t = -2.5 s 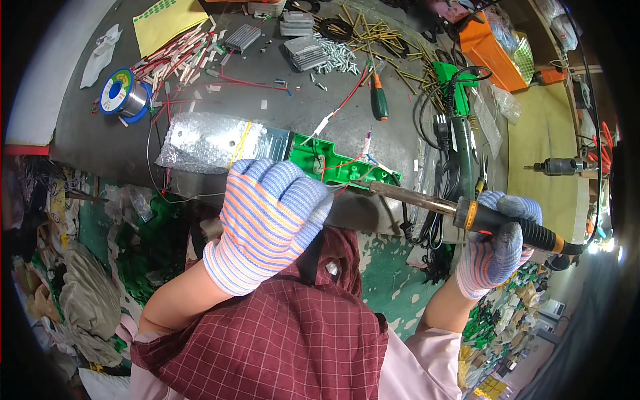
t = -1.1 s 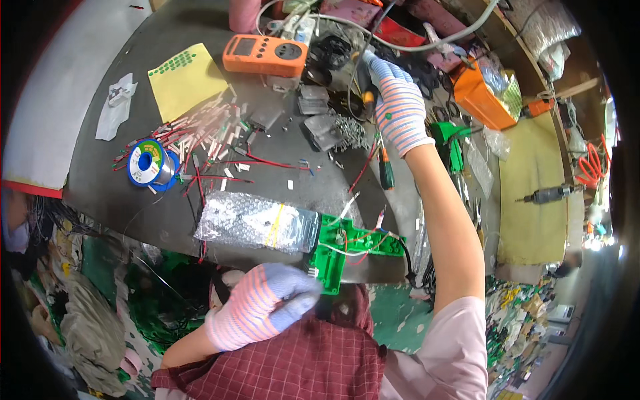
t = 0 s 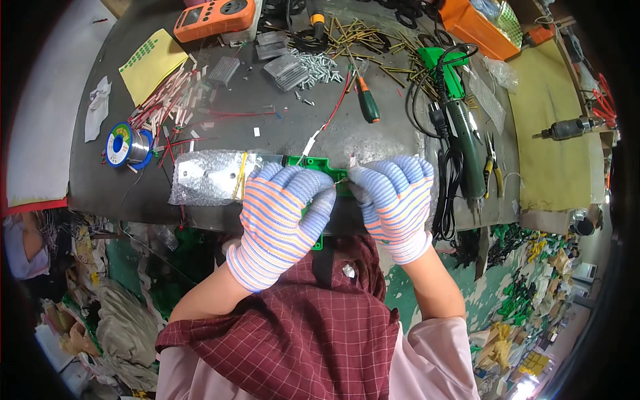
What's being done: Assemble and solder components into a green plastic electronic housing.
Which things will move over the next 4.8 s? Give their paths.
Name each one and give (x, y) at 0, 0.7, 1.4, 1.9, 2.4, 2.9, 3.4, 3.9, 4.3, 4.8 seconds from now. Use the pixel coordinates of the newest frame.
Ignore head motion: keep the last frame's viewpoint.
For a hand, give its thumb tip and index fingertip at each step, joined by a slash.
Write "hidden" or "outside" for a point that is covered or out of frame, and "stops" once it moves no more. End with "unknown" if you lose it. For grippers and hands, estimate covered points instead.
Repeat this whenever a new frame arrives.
left hand: (327, 193)/(324, 184) (330, 200)/(328, 189) (331, 204)/(327, 194) (333, 214)/(334, 197) (333, 207)/(337, 194) (333, 216)/(334, 198) (328, 210)/(324, 199) (339, 186)/(333, 173) (199, 157)/(189, 144) (186, 98)/(181, 86)
right hand: (359, 188)/(356, 175) (366, 208)/(368, 198) (368, 208)/(373, 200) (352, 212)/(359, 200) (355, 215)/(364, 204) (356, 218)/(362, 206) (389, 240)/(399, 218) (398, 181)/(408, 157) (426, 203)/(448, 172) (387, 204)/(393, 183)

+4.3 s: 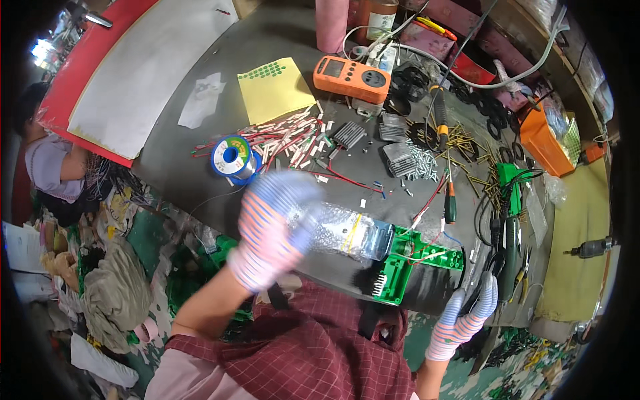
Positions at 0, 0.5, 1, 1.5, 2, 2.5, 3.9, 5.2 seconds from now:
yellow sheet with green stickers: (274, 90) (274, 90) (274, 90) (274, 90) (274, 90) (270, 89) (286, 85) (286, 85)
left hand: (319, 210)/(315, 195) (303, 140)/(299, 126) (238, 87)/(235, 86) (305, 91)/(305, 70) (288, 77)/(294, 70) (262, 87)/(254, 72) (219, 89)/(210, 82) (338, 281)/(356, 274)
right hand: (466, 296)/(491, 276) (441, 291)/(454, 278) (459, 294)/(467, 279) (456, 295)/(465, 281) (455, 293)/(464, 278) (459, 303)/(466, 288) (440, 309)/(448, 293) (415, 350)/(416, 335)

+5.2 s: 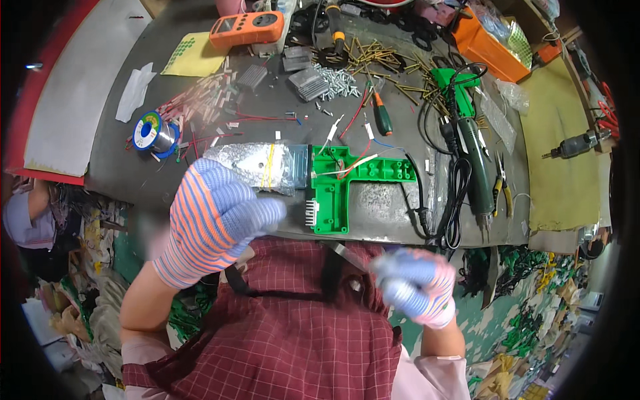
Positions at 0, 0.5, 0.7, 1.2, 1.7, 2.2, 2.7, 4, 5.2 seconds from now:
green housing with bubble-wrapped metal plate: (309, 166) (310, 170) (308, 173) (305, 180) (302, 183) (300, 194) (308, 164) (315, 163) (319, 159)
metal tweezers: (357, 261) (409, 233) (399, 222) (387, 224) (379, 227) (365, 234) hidden (334, 222) hidden
left hand: (262, 218)/(274, 203) (281, 204)/(272, 168) (279, 202)/(271, 172) (280, 203)/(262, 185) (279, 207)/(263, 192) (269, 208)/(258, 201) (296, 207)/(303, 185) (309, 187)/(318, 175) (315, 182)/(325, 171)
right hand: (381, 286)/(373, 266) (422, 250)/(416, 239) (414, 240)/(407, 228) (406, 245)/(399, 229) (392, 252)/(390, 237) (384, 258)/(385, 242) (355, 228)/(342, 197) (339, 263)/(340, 227) (366, 218)/(343, 194)

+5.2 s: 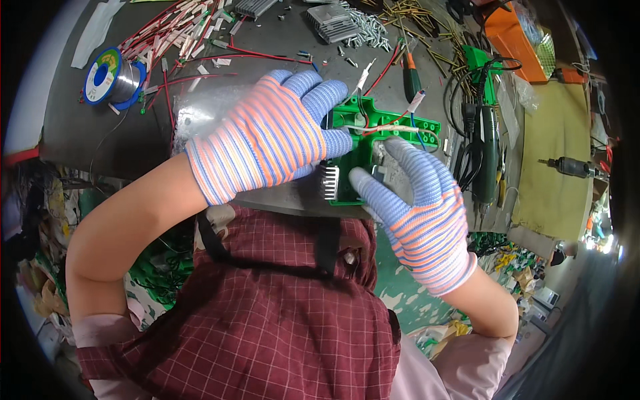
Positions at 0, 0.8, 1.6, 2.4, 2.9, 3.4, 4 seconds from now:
small metal thermostat switch: (380, 155) (348, 179) (363, 180) (358, 186) (355, 185) stops
left hand: (323, 145)/(336, 132) (307, 141)/(340, 124) (334, 199)/(346, 163) (322, 209)/(343, 205) (319, 200)/(336, 191) (246, 253)/(249, 238) (174, 211)/(175, 201)
right hand: (385, 200)/(365, 171) (348, 205)/(354, 178) (394, 176)/(420, 145) (375, 172)/(364, 157) (384, 189)/(383, 159) (396, 224)/(406, 208) (289, 288)/(262, 279)

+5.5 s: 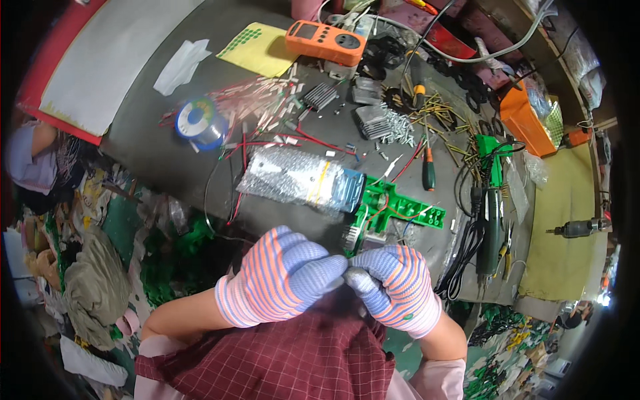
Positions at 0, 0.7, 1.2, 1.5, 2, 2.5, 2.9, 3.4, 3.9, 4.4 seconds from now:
soldering iron with black and orange handle: (419, 89) (495, 137) (466, 244) (465, 245) (467, 246) (466, 246) (466, 244) (463, 245) (466, 245) (468, 248)
solder wire strand from blue spool: (212, 228) (205, 187) (204, 213) (206, 214) (212, 225) (214, 226) (218, 220) (262, 218) stops
left hand: (334, 282)/(339, 260) (317, 215)/(317, 206) (326, 222)/(332, 211) (331, 223)/(340, 214) (337, 227)/(342, 216) (339, 230)/(350, 223) (326, 192)/(331, 183) (386, 160)/(386, 152) (382, 215)/(382, 212) (374, 216)/(392, 207)
right hand: (341, 280)/(351, 265) (511, 140)/(506, 127) (497, 236)/(492, 229) (493, 236)/(489, 230) (497, 240)/(495, 233) (494, 243)/(494, 233) (494, 240)/(494, 231) (491, 240)/(491, 233) (493, 244)/(491, 235) (495, 246)/(495, 238)

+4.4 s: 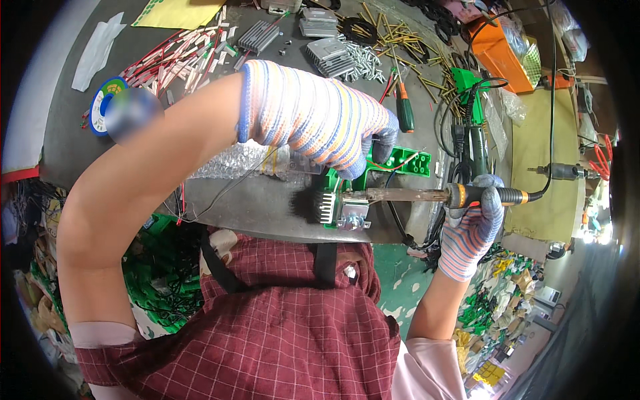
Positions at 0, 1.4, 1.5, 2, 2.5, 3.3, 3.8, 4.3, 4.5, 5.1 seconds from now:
left hand: (350, 175)/(369, 158) (349, 171)/(371, 155) (346, 174)/(367, 158) (346, 167)/(367, 155) (344, 169)/(365, 155) (330, 173)/(348, 162) (337, 167)/(353, 162) (341, 168)/(362, 159) (341, 171)/(365, 159) (317, 163)/(315, 133)
right hand: (491, 194)/(488, 183) (490, 188)/(484, 178) (491, 188)/(484, 178) (492, 184)/(486, 175) (499, 179)/(491, 173) (493, 184)/(490, 177) (496, 191)/(490, 180) stops

